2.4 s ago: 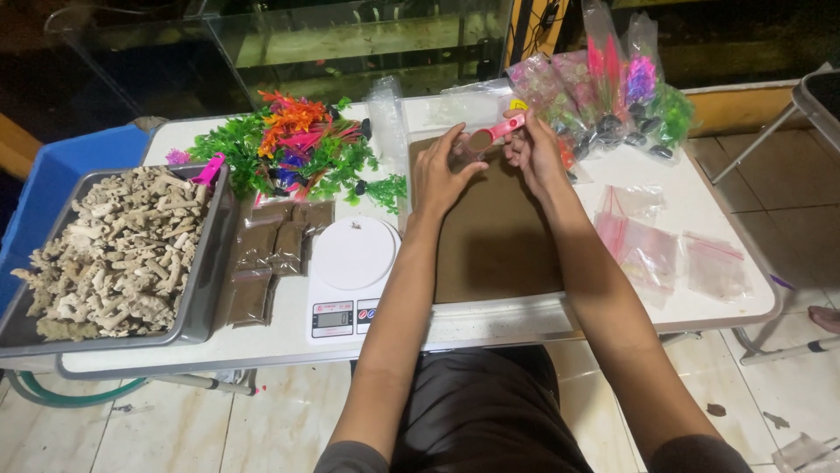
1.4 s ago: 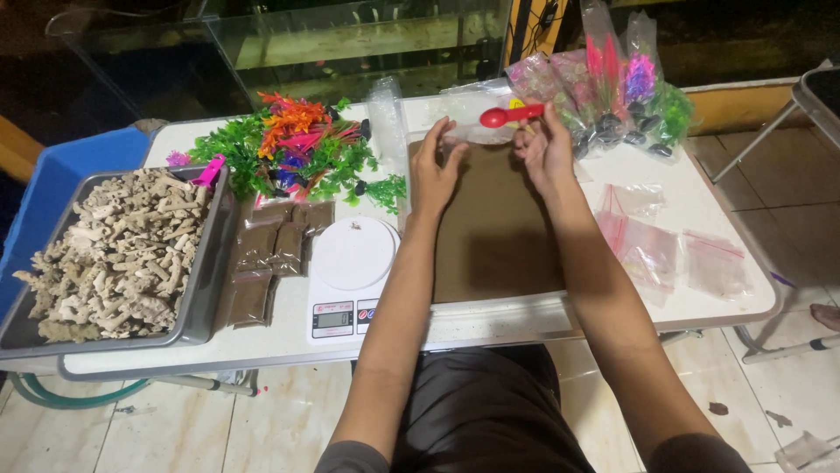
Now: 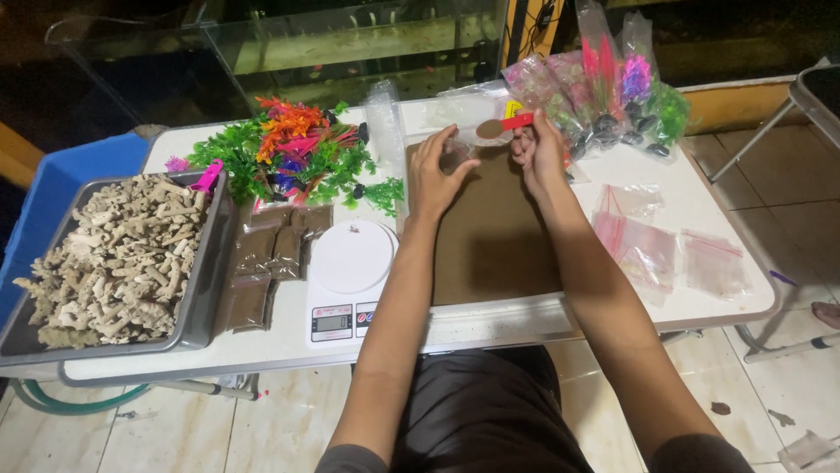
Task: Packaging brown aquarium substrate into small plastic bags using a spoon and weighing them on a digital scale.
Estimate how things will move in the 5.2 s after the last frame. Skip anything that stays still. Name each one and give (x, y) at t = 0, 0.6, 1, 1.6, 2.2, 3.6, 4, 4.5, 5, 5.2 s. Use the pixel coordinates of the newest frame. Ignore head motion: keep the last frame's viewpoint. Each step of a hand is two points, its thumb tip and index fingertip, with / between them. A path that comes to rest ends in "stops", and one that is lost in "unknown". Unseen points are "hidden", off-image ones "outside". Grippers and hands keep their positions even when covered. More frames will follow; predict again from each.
red plastic spoon: (505, 125) (505, 109) (515, 112) (459, 173) (459, 171) (464, 191) (477, 167) (450, 169) (483, 133) (487, 143)
small clear zip bag of brown substrate: (458, 152) (446, 150) (439, 180) (414, 220) (408, 253) (411, 222) (420, 205) (433, 189) (413, 181) (420, 183)
left hand: (480, 163)/(455, 125) (467, 150)/(438, 117) (392, 147)/(425, 124) (384, 207)/(396, 173) (387, 254)/(400, 217) (423, 232)/(407, 190) (443, 209)/(414, 166) (460, 199)/(428, 156) (390, 149)/(397, 134) (376, 150)/(413, 129)
right hand: (539, 108)/(518, 111) (541, 104)/(521, 102) (547, 108)/(533, 102) (471, 151)/(463, 158) (469, 149)/(461, 157) (457, 175)/(463, 189) (483, 149)/(479, 160) (462, 151)/(452, 154) (510, 121)/(500, 119) (497, 127)/(493, 126)

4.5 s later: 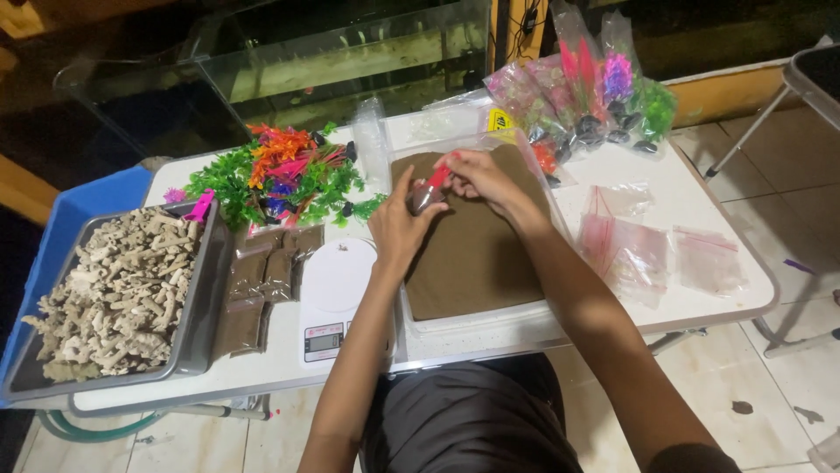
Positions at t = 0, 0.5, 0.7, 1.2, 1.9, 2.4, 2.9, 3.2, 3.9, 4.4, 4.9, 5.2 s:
red plastic spoon: (437, 177) (468, 139) (474, 148) (452, 186) (486, 145) (461, 141) (456, 192) (473, 167) (447, 158) (470, 167) (470, 172) (481, 144)
small clear zip bag of brown substrate: (421, 198) (401, 192) (407, 194) (421, 178) (441, 181) (424, 173) (427, 187) (432, 185) (426, 183) (418, 196) (425, 178) (433, 184)
left hand: (448, 206)/(414, 166) (374, 162)/(382, 147) (361, 164)/(396, 141) (394, 158)/(401, 137) (465, 190)/(435, 158) (445, 174)/(417, 154) (402, 176)/(431, 156) (456, 183)/(432, 157) (443, 178)/(427, 161) (373, 175)/(417, 155) (424, 180)/(422, 151) (446, 187)/(434, 157)
right hand: (447, 158)/(438, 163) (493, 126)/(484, 124) (483, 132)/(479, 132) (453, 171)/(449, 185) (505, 129)/(490, 132) (484, 128)/(474, 125) (457, 183)/(455, 191) (482, 151)/(477, 158) (468, 144)/(457, 140) (475, 155)/(471, 161) (477, 158)/(471, 161) (501, 128)/(490, 132)

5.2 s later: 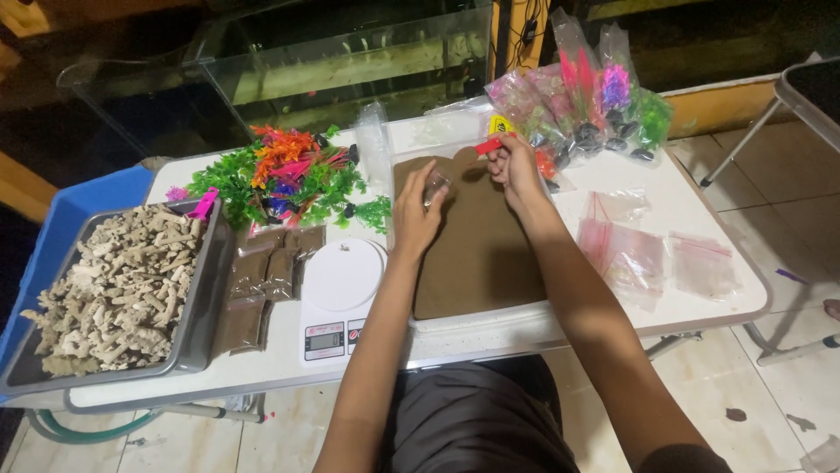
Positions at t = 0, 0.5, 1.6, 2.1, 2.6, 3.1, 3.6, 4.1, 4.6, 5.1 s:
red plastic spoon: (482, 150) (446, 169) (460, 196) (478, 148) (448, 166) (470, 148) (464, 181) (450, 163) (469, 141) (514, 161)
small clear zip bag of brown substrate: (434, 188) (429, 190) (424, 182) (431, 188) (428, 190) (416, 189) (420, 188) (427, 186) (415, 186) (412, 187)
left hand: (447, 191)/(436, 161) (447, 191)/(427, 162) (434, 183)/(418, 156) (450, 195)/(421, 163) (450, 190)/(420, 161) (399, 178)/(402, 154) (434, 182)/(419, 157) (445, 190)/(421, 162) (436, 187)/(410, 159) (437, 181)/(413, 162)
right hand: (502, 135)/(491, 138) (458, 160)/(447, 155) (457, 183)/(456, 192) (495, 131)/(486, 132) (460, 157)/(450, 154) (489, 134)/(482, 132) (472, 169)/(464, 171) (461, 152)/(456, 151) (491, 129)/(479, 127) (516, 155)/(518, 148)

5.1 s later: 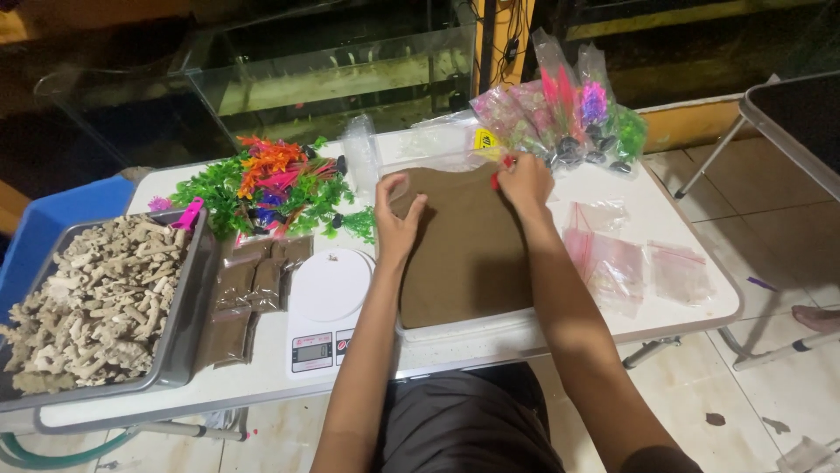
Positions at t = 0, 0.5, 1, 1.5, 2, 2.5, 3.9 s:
small clear zip bag of brown substrate: (403, 198) (411, 194) (425, 196) (428, 203) (425, 186) (431, 189) (429, 211)
left hand: (428, 193)/(404, 174) (423, 195)/(402, 168) (414, 191)/(418, 176) (413, 190)/(420, 181) (427, 197)/(408, 177) (427, 196)/(413, 180) (425, 197)/(424, 198)
right hand: (503, 168)/(505, 161) (452, 174)/(461, 145) (424, 212)/(429, 182) (419, 207)/(418, 189) (425, 202)/(430, 186) (428, 198)/(430, 187) (429, 201)/(429, 196)

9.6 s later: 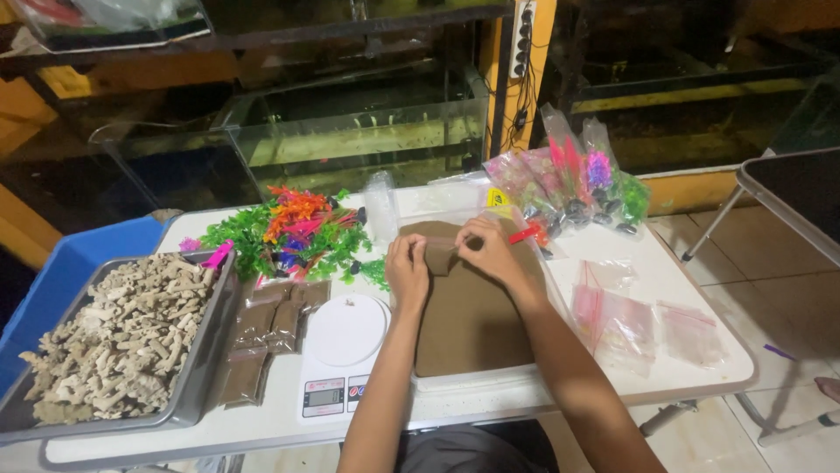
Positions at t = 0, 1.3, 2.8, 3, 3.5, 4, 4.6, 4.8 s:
small clear zip bag of brown substrate: (440, 258) (439, 263) (416, 292) (345, 292) (335, 322) stops
left hand: (424, 241)/(423, 244) (443, 273)/(437, 263) (401, 308)/(387, 290) (338, 303)/(321, 278) (309, 314)/(295, 301) (205, 376)/(227, 385) (225, 361)/(240, 360) (260, 362)/(274, 348)
right hand: (455, 245)/(458, 246) (453, 274)/(455, 239) (481, 308)/(489, 281) (480, 307)/(486, 286) (474, 306)/(480, 291) stops

